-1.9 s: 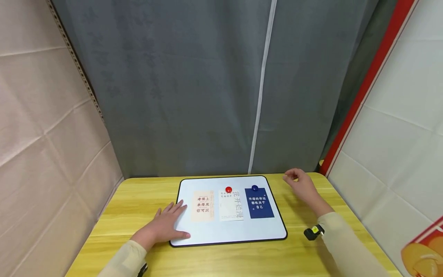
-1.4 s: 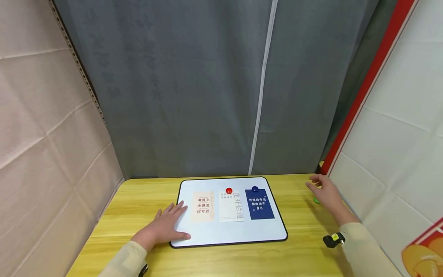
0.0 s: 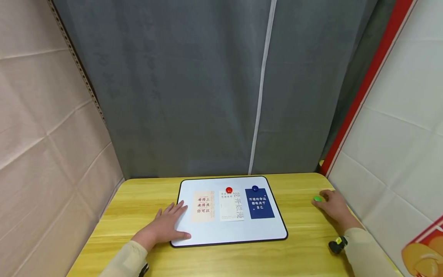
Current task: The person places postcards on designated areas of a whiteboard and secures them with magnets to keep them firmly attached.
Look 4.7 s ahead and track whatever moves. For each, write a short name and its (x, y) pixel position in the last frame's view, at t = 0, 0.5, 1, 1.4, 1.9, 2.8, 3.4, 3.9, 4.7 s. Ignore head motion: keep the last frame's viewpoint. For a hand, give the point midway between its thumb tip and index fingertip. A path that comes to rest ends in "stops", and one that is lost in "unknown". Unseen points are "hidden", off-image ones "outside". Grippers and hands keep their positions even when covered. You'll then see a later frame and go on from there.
green round magnet: (317, 199) (317, 199) (317, 198) (318, 199) (318, 199) (302, 191) (280, 188) (259, 186) (232, 183)
right hand: (319, 200) (318, 200) (318, 200) (319, 201) (318, 201) (301, 194) (279, 190) (258, 189) (229, 185)

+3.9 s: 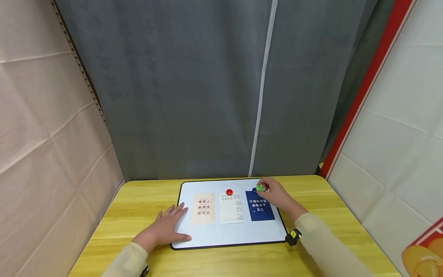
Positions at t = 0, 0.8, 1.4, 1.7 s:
green round magnet: (260, 188) (232, 185) (220, 185) (215, 185)
right hand: (258, 191) (230, 187) (217, 187) (211, 188)

